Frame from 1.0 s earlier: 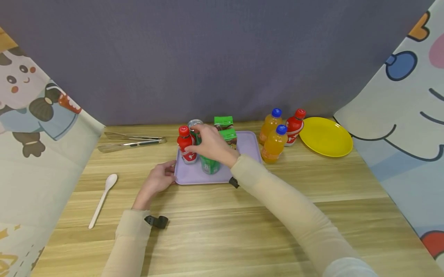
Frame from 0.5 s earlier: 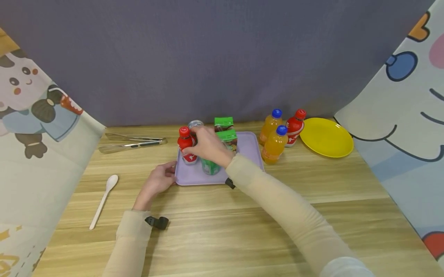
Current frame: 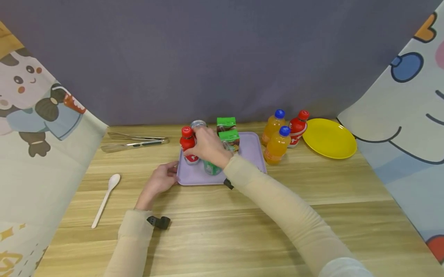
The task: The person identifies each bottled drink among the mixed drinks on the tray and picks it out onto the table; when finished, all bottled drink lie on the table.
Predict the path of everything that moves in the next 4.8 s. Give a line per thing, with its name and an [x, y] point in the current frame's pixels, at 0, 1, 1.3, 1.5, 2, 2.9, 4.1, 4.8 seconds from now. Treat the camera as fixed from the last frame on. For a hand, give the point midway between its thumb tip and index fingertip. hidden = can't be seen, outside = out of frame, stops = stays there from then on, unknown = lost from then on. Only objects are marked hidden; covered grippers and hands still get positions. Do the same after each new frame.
red drink bottle: [189, 146] [189, 149] [188, 148] [184, 145] [187, 140] [213, 136] [267, 156] [290, 160]
right hand: [188, 144] [188, 144] [186, 144] [184, 141] [186, 135] [215, 130] [273, 152] [296, 157]

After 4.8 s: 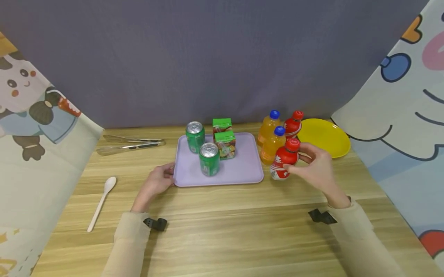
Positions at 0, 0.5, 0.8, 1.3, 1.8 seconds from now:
red drink bottle: [285, 159] [295, 156] [296, 153] [296, 147] [296, 145]
right hand: [291, 156] [302, 152] [303, 149] [303, 143] [303, 141]

